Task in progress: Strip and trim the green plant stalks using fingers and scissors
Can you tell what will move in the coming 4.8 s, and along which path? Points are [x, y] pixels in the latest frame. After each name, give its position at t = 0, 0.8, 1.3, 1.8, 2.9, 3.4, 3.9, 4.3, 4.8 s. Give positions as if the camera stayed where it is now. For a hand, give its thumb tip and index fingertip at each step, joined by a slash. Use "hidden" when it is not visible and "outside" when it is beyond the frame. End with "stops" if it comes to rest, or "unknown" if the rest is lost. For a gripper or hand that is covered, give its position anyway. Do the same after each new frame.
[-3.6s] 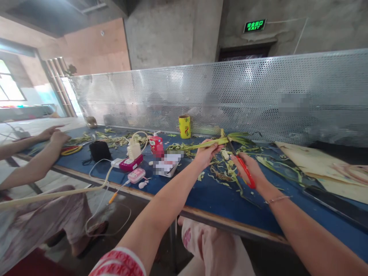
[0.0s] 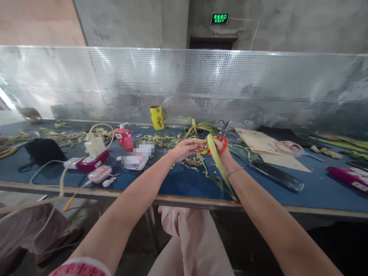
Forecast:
orange and yellow handled scissors: [221, 141] [210, 142] [207, 144] [207, 144] [207, 143] [209, 144] [209, 143] [211, 143] [219, 143]
long green stalk leaf with pale base: [218, 163] [191, 164] [189, 164] [187, 164] [184, 164] [181, 161] [183, 163] [182, 162] [178, 160]
left hand: [200, 145]/[203, 143] [199, 146]/[195, 145] [197, 146]/[194, 148] [194, 146]/[196, 143] [195, 141]/[195, 146] [195, 138]/[194, 141] [195, 141]/[194, 146] [195, 138]/[194, 143] [188, 136]/[187, 138]
right hand: [208, 137]/[209, 141] [199, 141]/[205, 141] [199, 145]/[204, 142] unknown

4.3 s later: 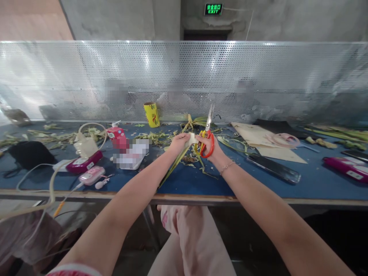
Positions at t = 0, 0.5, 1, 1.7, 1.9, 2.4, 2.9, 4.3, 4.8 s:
orange and yellow handled scissors: [207, 139] [215, 138] [211, 143] [206, 148] [208, 149] [208, 149] [207, 144] [203, 139] [199, 148]
long green stalk leaf with pale base: [178, 159] [174, 158] [175, 157] [173, 154] [173, 154] [174, 154] [173, 155] [185, 159] [186, 151]
left hand: [190, 135]/[190, 139] [183, 132]/[183, 135] [186, 139]/[186, 136] [188, 139]/[187, 142] [189, 140]/[188, 142] [192, 143]/[190, 146] [190, 136]/[191, 143] [190, 138]/[187, 140] [176, 129]/[176, 132]
right hand: [195, 135]/[201, 135] [206, 132]/[212, 137] unknown

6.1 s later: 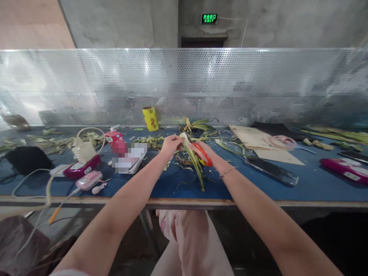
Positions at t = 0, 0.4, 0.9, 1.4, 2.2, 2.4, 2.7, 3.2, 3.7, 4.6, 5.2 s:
orange and yellow handled scissors: [200, 149] [202, 148] [196, 152] [198, 149] [203, 147] [202, 145] [203, 140] [201, 146] [196, 149] [218, 158] [223, 158]
long green stalk leaf with pale base: [195, 160] [191, 155] [189, 151] [191, 150] [183, 160] [182, 158] [178, 161] [177, 163] [185, 142] [198, 153] [198, 154]
left hand: [186, 138]/[181, 141] [179, 135]/[176, 139] [176, 134]/[174, 137] [177, 132]/[173, 136] [177, 138]/[178, 140] [176, 136]/[179, 138] [189, 141]/[190, 146] [186, 150]/[190, 148] [185, 144]/[188, 143] [185, 149]/[185, 152] [184, 149]/[184, 152]

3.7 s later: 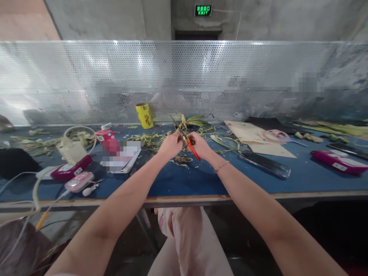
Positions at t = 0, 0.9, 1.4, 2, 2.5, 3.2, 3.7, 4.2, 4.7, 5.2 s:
orange and yellow handled scissors: [190, 146] [213, 155] [218, 154] [212, 157] stops
long green stalk leaf with pale base: [180, 140] [193, 150] stops
left hand: [179, 141]/[182, 140] [180, 146]/[180, 150] [179, 147]/[179, 150] [182, 148]/[183, 150] stops
right hand: [186, 148]/[187, 140] [206, 160]/[210, 154] [208, 158]/[212, 152] [203, 161]/[208, 155] [202, 162]/[207, 154] [203, 161]/[207, 153] [204, 162]/[206, 154] [204, 161]/[206, 155] stops

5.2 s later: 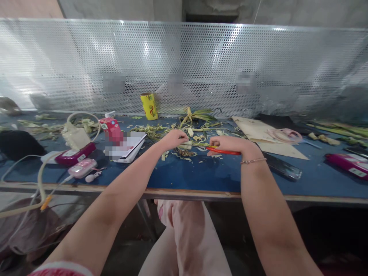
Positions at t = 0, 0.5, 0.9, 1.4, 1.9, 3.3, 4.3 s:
orange and yellow handled scissors: [217, 150] [218, 149] [217, 150] [218, 150] [218, 150] [224, 137] [218, 146]
long green stalk leaf with pale base: [199, 144] [198, 144] [198, 145] [198, 144] [199, 144] [197, 130] [180, 146]
left hand: [187, 140]/[187, 143] [185, 138]/[186, 141] [187, 138]/[187, 141] [187, 138]/[187, 141] [187, 138]/[187, 141] [175, 123]/[177, 126] [179, 118]/[180, 119]
right hand: [207, 155]/[214, 150] [208, 154]/[212, 151] [208, 153]/[211, 152] [208, 153]/[211, 152] [209, 151]/[213, 153] [214, 136]/[218, 136] [183, 116]/[184, 119]

